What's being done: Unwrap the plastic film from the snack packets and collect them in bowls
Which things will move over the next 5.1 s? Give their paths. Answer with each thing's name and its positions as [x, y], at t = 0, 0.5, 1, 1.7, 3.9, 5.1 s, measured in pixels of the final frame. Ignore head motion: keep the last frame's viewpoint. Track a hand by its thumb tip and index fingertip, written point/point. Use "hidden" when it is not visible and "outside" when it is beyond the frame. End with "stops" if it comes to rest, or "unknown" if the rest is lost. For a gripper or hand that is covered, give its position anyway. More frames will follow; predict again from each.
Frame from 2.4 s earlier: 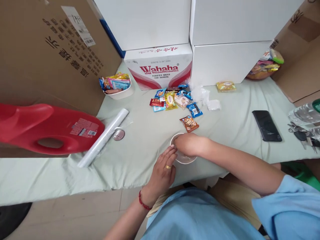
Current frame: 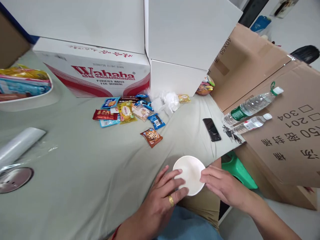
white paper cup with blue print: [189, 175] [220, 92] hidden hidden hidden hidden
white square plastic bowl: [26, 97] [26, 97] [26, 97] [11, 101] hidden [194, 110]
bunch of assorted snack packets: [22, 83] [22, 83] [22, 83] [5, 85] [120, 101] [120, 101]
clear plastic film sheet: [175, 116] [175, 116] [175, 116] [175, 116] [176, 115] [147, 151]
right hand: [208, 185]/[199, 185] [227, 86]/[228, 90] [205, 142]/[202, 138] [203, 156]/[203, 147] unknown

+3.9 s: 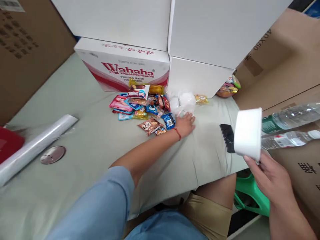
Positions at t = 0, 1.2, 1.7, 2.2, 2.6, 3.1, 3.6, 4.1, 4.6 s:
clear plastic film sheet: [190, 117] [172, 146] [186, 147] [177, 152] [176, 160] [180, 156] [179, 147] [175, 149] [170, 154]
left hand: [196, 126]/[197, 120] [168, 151]/[169, 145] [168, 156]/[169, 145] [167, 151]/[166, 148] [159, 152]/[161, 159] [165, 161]/[165, 156] [152, 136]/[149, 139] [154, 135]/[149, 138] [162, 145]/[154, 130]

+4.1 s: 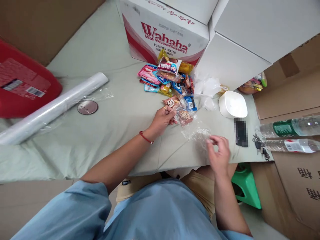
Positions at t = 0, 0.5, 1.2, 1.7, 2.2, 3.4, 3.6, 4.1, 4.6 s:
clear plastic film sheet: [194, 129] [188, 132] [177, 148] [183, 149] [183, 146] [181, 149] [183, 145] [184, 148] [183, 148]
brown nut snack packet: [184, 117] [184, 117] [184, 117] [184, 117] [184, 117] [183, 140] [189, 131] [189, 133] [183, 137]
left hand: [180, 111]/[172, 113] [185, 122]/[177, 107] [149, 126]/[140, 117] [172, 142]/[175, 129] [168, 138]/[170, 126] [168, 135]/[171, 123] [168, 127]/[171, 117] [168, 139]/[171, 127] [168, 139]/[171, 127]
right hand: [209, 140]/[210, 137] [192, 132]/[192, 134] [204, 144]/[203, 146] [222, 146]/[218, 144] [200, 122]/[197, 122] [185, 145]/[182, 134] [187, 135]/[186, 125] [188, 137]/[185, 128] [168, 103]/[165, 100]

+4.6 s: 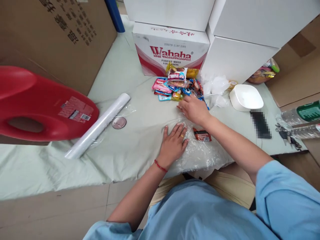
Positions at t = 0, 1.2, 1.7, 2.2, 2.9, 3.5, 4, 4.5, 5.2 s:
clear plastic film sheet: [201, 148] [201, 148] [201, 148] [201, 148] [201, 148] [201, 148] [201, 139] [196, 132] [193, 131]
left hand: [188, 140]/[188, 128] [187, 138]/[186, 128] [187, 141]/[186, 128] [187, 141]/[186, 128] [187, 141]/[187, 129] [185, 140]/[185, 127] [179, 149]/[190, 143] [179, 138]/[177, 140] [199, 140]/[203, 133]
right hand: [183, 107]/[179, 105] [206, 131]/[202, 123] [207, 142]/[200, 125] [203, 138]/[199, 125] [209, 139]/[202, 126] [209, 149]/[204, 133] [227, 156]/[221, 153] [218, 130]/[214, 130] [195, 122]/[194, 111]

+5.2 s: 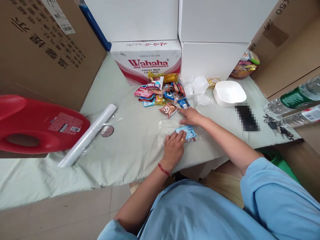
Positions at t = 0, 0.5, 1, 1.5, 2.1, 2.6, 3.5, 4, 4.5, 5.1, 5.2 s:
clear plastic film sheet: [180, 132] [177, 134] [179, 138] [177, 138] [183, 137] [181, 138] [172, 138] [236, 93] [221, 94] [217, 93] [217, 93]
brown nut snack packet: hidden hidden hidden hidden hidden hidden hidden [234, 94] [221, 94] [217, 93] [217, 93]
light blue snack packet: [186, 133] [182, 133] [176, 138] [176, 138] [178, 137] [180, 138] [172, 138] [239, 88] hidden hidden hidden
left hand: [182, 140]/[187, 133] [182, 140]/[184, 141] [164, 148]/[169, 148] [164, 143]/[160, 141] [182, 148]/[185, 141] [181, 150]/[185, 142] [145, 157]/[148, 155] [148, 154]/[150, 150] [148, 153]/[149, 149] [147, 153]/[149, 151] [144, 154]/[146, 152]
right hand: [180, 123]/[178, 113] [187, 136]/[185, 137] [182, 147]/[173, 146] [181, 149]/[170, 144] [194, 139]/[190, 137] [192, 134]/[192, 134] [171, 146]/[172, 140] [242, 89]/[239, 88] [220, 85]/[220, 87] [208, 101]/[204, 101] [209, 100]/[207, 100]

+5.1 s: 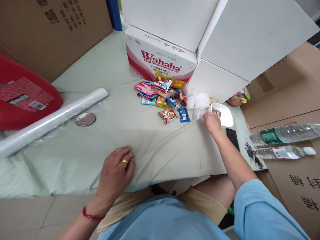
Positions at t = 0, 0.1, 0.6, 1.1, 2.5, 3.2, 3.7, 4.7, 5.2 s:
clear plastic film sheet: [202, 115] [203, 117] [188, 142] [181, 147] [186, 137] [181, 142] [176, 145] [181, 147] [182, 152]
left hand: [132, 159]/[135, 156] [129, 160]/[132, 157] [186, 150]/[185, 139] [181, 145]/[179, 145] [175, 139]/[173, 137] [177, 138]/[173, 140] [157, 114]/[155, 125] [166, 149]/[170, 147] [166, 148]/[170, 138]
right hand: [206, 118]/[202, 117] [208, 118]/[205, 117] [193, 147]/[196, 146] [187, 152]/[191, 150] [205, 148]/[208, 150] [186, 140]/[189, 132] [201, 151]/[206, 154] [198, 134]/[199, 135] [207, 154]/[208, 151]

